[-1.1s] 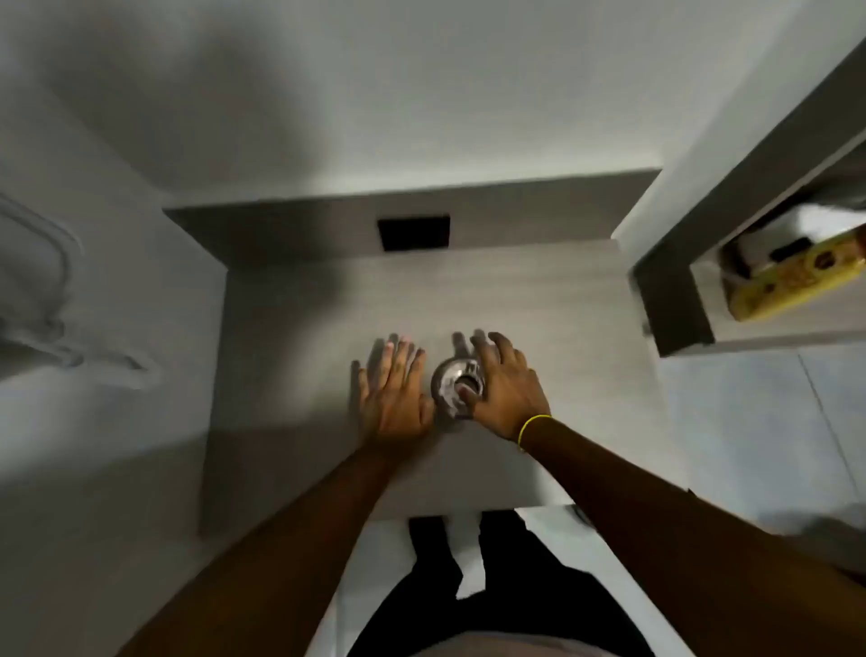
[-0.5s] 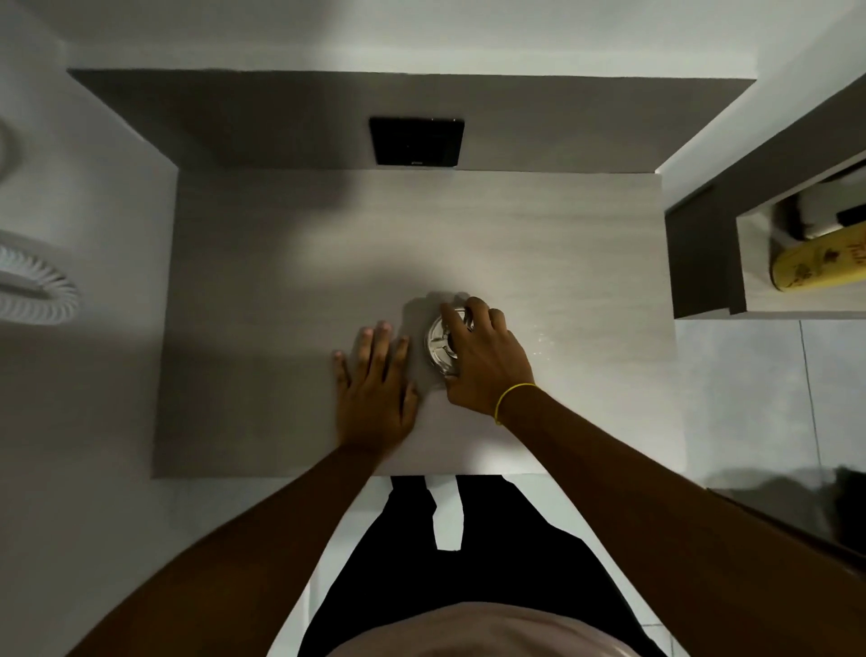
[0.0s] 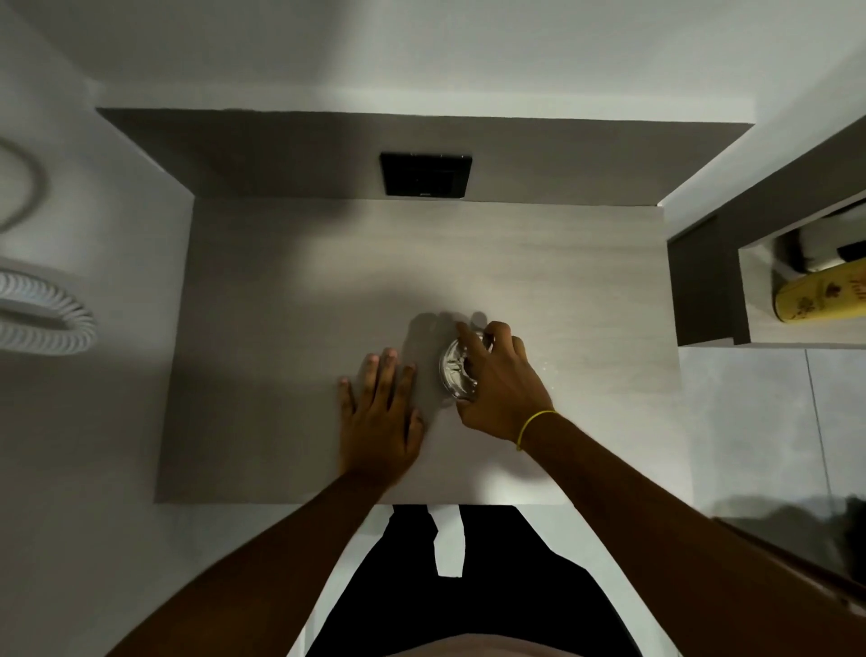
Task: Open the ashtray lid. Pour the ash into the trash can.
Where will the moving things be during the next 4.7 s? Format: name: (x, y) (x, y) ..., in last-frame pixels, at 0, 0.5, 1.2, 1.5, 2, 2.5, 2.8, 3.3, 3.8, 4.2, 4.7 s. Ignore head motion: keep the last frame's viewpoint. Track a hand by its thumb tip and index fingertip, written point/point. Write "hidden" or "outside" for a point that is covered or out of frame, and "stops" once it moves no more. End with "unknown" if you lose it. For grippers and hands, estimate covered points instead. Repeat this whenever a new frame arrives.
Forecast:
metal ashtray lid with center hole: (470, 367) (471, 379) (558, 368) (562, 366) stops
round metal ashtray bowl: (467, 375) (467, 375) (467, 375) (467, 375) (466, 374) (618, 393) (772, 503) (732, 539) (656, 492) (645, 489) (637, 481)
left hand: (415, 411)/(403, 364) (415, 411)/(404, 362) (410, 411)/(401, 366) (410, 412)/(400, 366) (411, 412)/(401, 366) (555, 379)/(576, 335) (693, 473)/(741, 443) (693, 510)/(722, 484) (686, 502)/(679, 484) (689, 503)/(678, 489) (690, 502)/(673, 489)
right hand: (462, 410)/(464, 326) (465, 423)/(463, 346) (543, 396)/(560, 334) (542, 399)/(566, 333) (499, 391)/(498, 348) (650, 425)/(673, 399) (780, 553)/(819, 534) (739, 562)/(783, 538) (657, 512)/(664, 484) (650, 506)/(636, 474) (643, 499)/(632, 473)

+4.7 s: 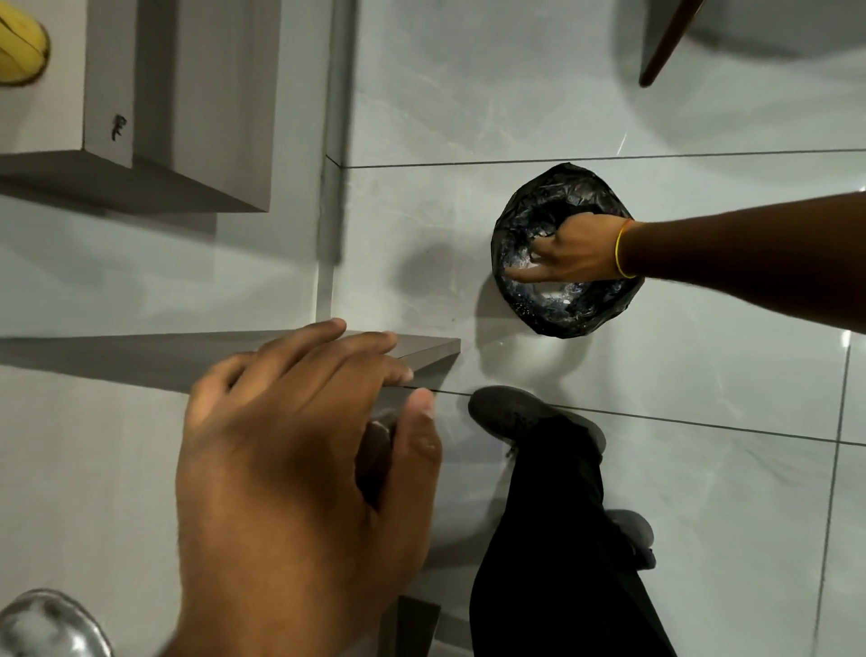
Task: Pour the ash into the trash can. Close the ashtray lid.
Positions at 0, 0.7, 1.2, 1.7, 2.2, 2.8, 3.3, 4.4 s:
metal ashtray lid with center hole: (51, 637) (51, 637) (51, 637) (51, 637) (51, 637) (51, 637) (51, 637) outside
round metal ashtray bowl: (539, 248) hidden hidden (588, 239) outside outside outside hidden
left hand: (412, 388)/(408, 386) (410, 388)/(401, 395) (408, 389)/(400, 421) (415, 405)/(382, 436) unknown
right hand: (565, 251)/(521, 261) (572, 252)/(556, 251) (555, 254)/(521, 261) (627, 249)/(619, 220) unknown

